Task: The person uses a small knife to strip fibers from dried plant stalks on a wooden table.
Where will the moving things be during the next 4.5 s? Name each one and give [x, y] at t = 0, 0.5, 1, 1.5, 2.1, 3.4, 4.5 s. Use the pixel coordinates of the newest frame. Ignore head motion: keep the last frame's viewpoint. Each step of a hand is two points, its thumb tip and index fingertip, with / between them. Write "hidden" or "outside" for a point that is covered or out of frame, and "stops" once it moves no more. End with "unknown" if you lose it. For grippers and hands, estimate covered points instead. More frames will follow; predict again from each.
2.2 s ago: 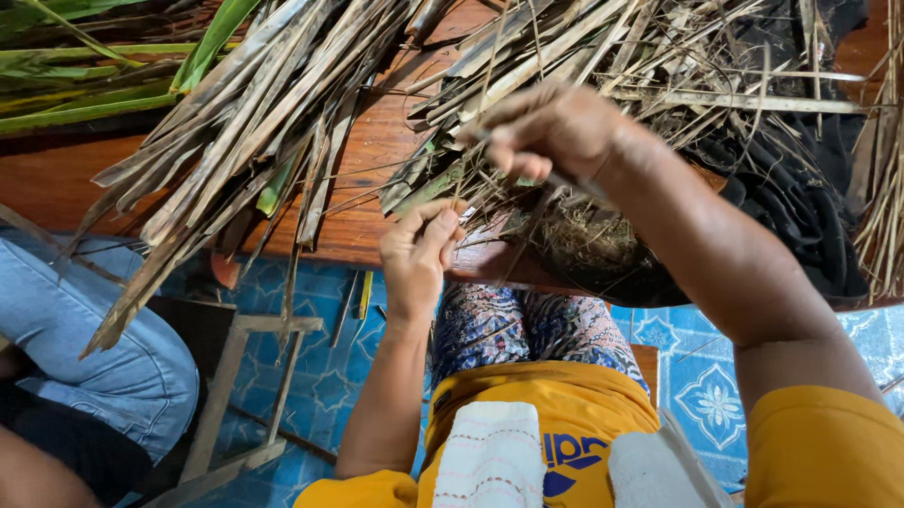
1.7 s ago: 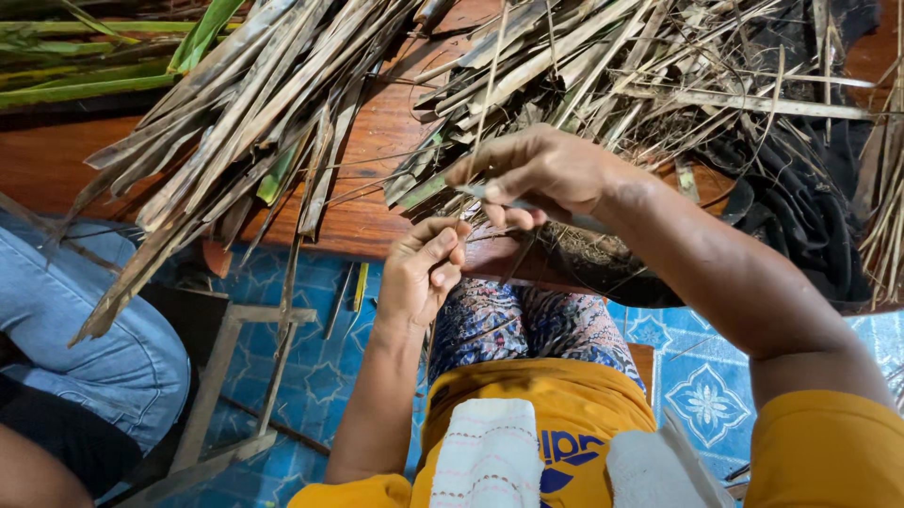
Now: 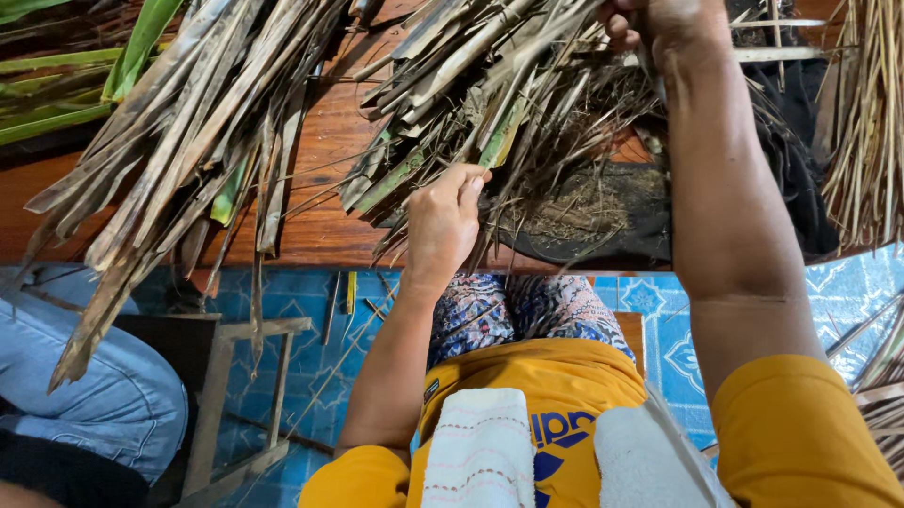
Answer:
small knife: [643, 49] [607, 67] [569, 84] [531, 103] [484, 157] [577, 60] [485, 181]
thin palm leaf midrib: [494, 141] [467, 139] [455, 154] [444, 149] [422, 154] [458, 200] [425, 190]
left hand: [478, 180]/[486, 174] [443, 172]/[457, 171] [440, 185]/[452, 181] [434, 192]/[443, 191] [423, 180]/[427, 180] [439, 252]/[451, 257] [423, 186]/[439, 187]

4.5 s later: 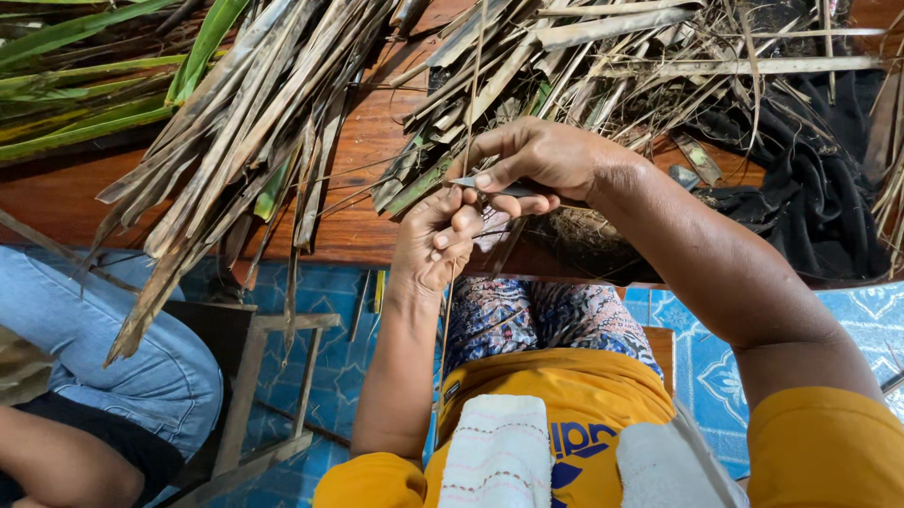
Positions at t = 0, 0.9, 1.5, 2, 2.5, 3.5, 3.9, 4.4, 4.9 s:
small knife: [520, 190] [602, 88] [597, 93] [509, 206] [511, 186] [594, 108] [504, 219] [533, 156] [574, 96]
thin palm leaf midrib: [460, 198] [482, 232] [444, 215] [449, 204] [460, 204] [445, 236] [453, 218] [470, 227] [467, 259]
left hand: [459, 193]/[474, 195] [466, 265]/[473, 274] [442, 250]/[449, 253] [446, 205]/[450, 212] [460, 220]/[455, 231] [446, 277]/[445, 285] [449, 238]/[458, 239] [468, 262]/[469, 268] [459, 295]/[462, 306]
right hand: [482, 186]/[448, 181] [557, 42]/[545, 55] [555, 45]/[543, 40] [480, 201]/[440, 195] [479, 174]/[452, 182] [551, 58]/[529, 69] [472, 217]/[440, 218] [494, 144]/[475, 154] [538, 58]/[516, 66]

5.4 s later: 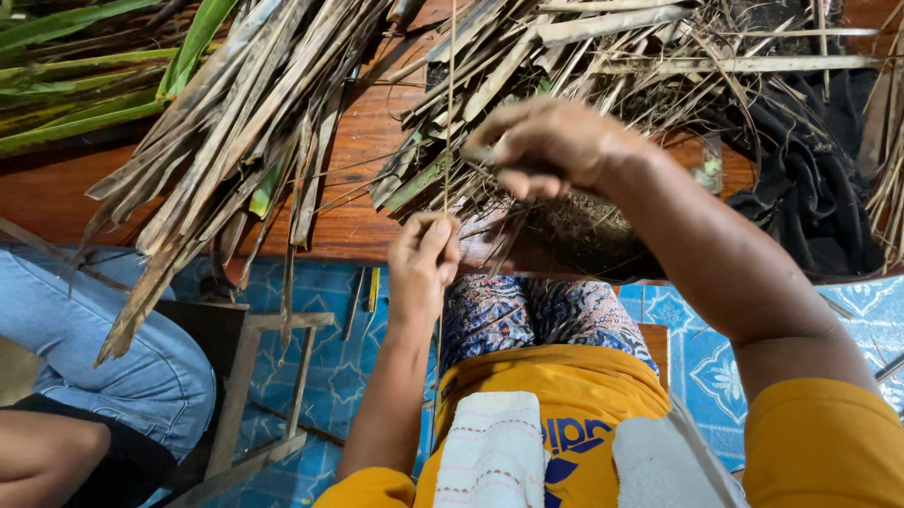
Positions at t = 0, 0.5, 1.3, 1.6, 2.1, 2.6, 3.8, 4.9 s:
small knife: [525, 167] [517, 173] [639, 77] [545, 143] [504, 199] [510, 171] [623, 90] [583, 100]
thin palm leaf midrib: [446, 198] [466, 180] [442, 231] [432, 187] [453, 165] [459, 169] [477, 183] [486, 191]
left hand: [446, 226]/[457, 228] [461, 209]/[470, 213] [432, 277]/[439, 279] [431, 235]/[434, 237] [455, 198]/[458, 205] [452, 216]/[456, 220] [459, 238]/[478, 235] [463, 250]/[479, 252]
right hand: [503, 149]/[476, 156] [484, 162]/[460, 169] [610, 3]/outside [503, 118]/[490, 121] [466, 193]/[452, 186] [478, 153]/[457, 155] [580, 22]/[560, 10] [541, 63]/[536, 64]

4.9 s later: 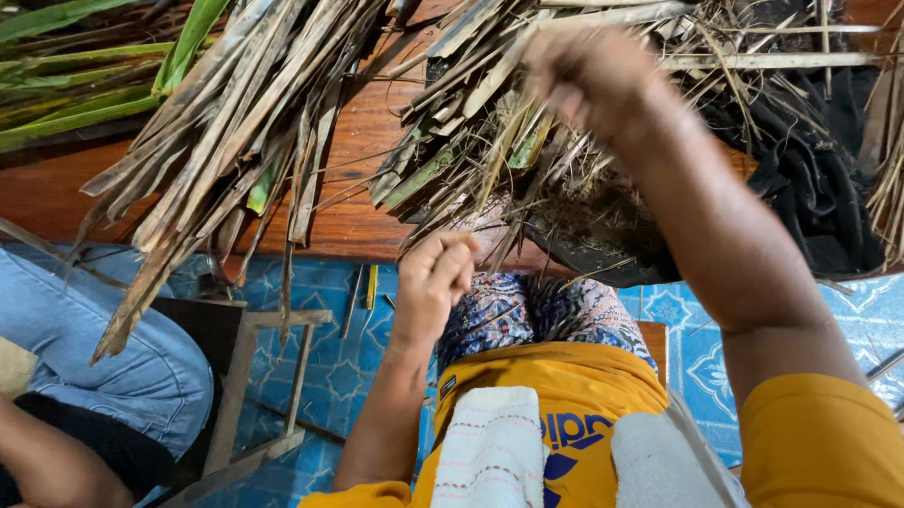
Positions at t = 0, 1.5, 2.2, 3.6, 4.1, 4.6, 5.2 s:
small knife: [586, 99] [500, 204] [498, 212] [613, 139] stops
thin palm leaf midrib: [489, 190] [456, 173] [458, 176] [569, 203] hidden hidden hidden
left hand: [465, 249]/[481, 252] [450, 230]/[450, 232] [450, 223]/[451, 228] [452, 273]/[464, 276] [400, 259]/[405, 252] [407, 195]/[408, 189] [431, 157]/[407, 133]
right hand: [545, 61]/[540, 62] [465, 193]/[443, 193] [463, 200]/[443, 203] [825, 131]/[846, 168] unknown

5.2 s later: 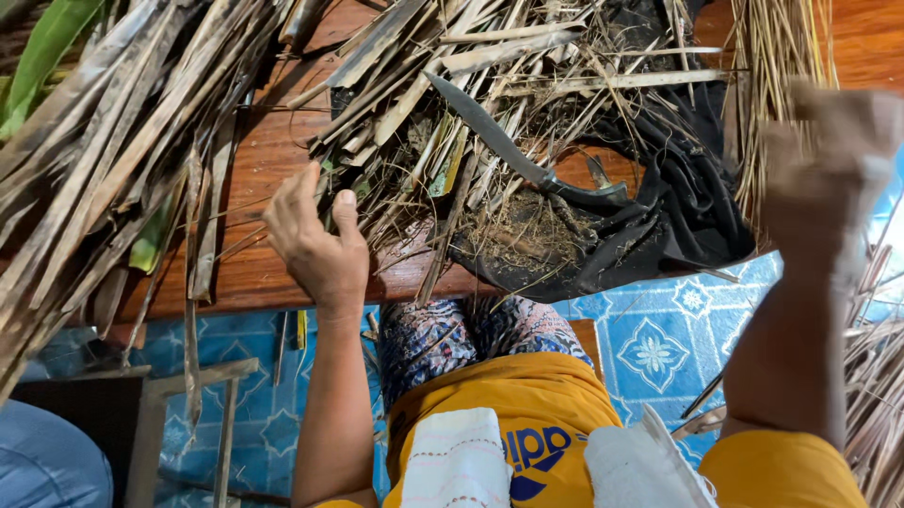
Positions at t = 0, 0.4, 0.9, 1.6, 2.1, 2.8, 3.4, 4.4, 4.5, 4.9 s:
small knife: [523, 164] [497, 145] [538, 115] [573, 87] [572, 96] [498, 112] [492, 124] [485, 148] [489, 140] [468, 180]
long dried palm leaf: hidden hidden hidden hidden hidden hidden hidden [504, 217] [509, 211] [474, 234]
pile of dried leaf scraps: [459, 130] [459, 130] [438, 130] [459, 121] [446, 126] [465, 98] stops
left hand: [343, 190]/[314, 167] [380, 190]/[342, 158] [495, 209]/[440, 137] [569, 273]/[569, 216] [558, 244]/[544, 181] [139, 155]/[111, 125] [131, 186]/[117, 174] [558, 351]/[543, 319] [566, 358]/[549, 326] [376, 219]/[396, 192]
right hand: [777, 118]/[792, 86] [482, 161]/[482, 108] [517, 96]/[522, 53] [546, 44]/[550, 43] [521, 45]/[538, 71] [475, 101]/[479, 110] [470, 112]/[474, 121] [449, 145]/[449, 122] [454, 149]/[451, 103] [451, 210]/[423, 147]

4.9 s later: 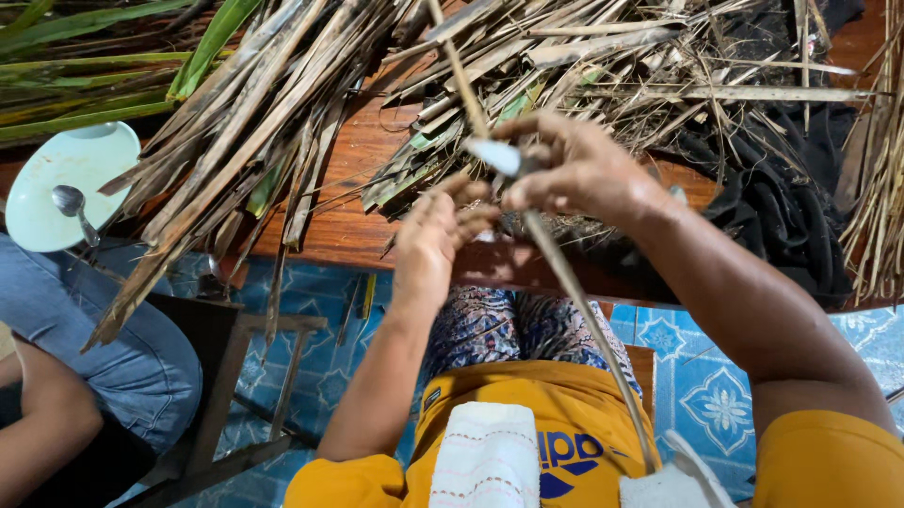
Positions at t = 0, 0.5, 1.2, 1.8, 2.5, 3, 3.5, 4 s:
small knife: [537, 172] [516, 194] [530, 178] [576, 120] [586, 146] [686, 76] [608, 121] [593, 131]
long dried palm leaf: [534, 226] [391, 179] [360, 181] [287, 101] [488, 86] [486, 61] [561, 68] [557, 74]
left hand: [447, 200]/[471, 178] [389, 155]/[385, 132] [365, 148]/[376, 102] outside [493, 97]/[489, 82] [486, 78]/[476, 74] [534, 86]/[535, 87] [529, 97]/[548, 96]
right hand: [515, 199]/[500, 138] [505, 190]/[482, 178] [508, 168]/[496, 162] [561, 103]/[550, 102] [567, 123]/[544, 107] [651, 44]/[638, 11] [580, 88]/[567, 74] [561, 108]/[537, 67]

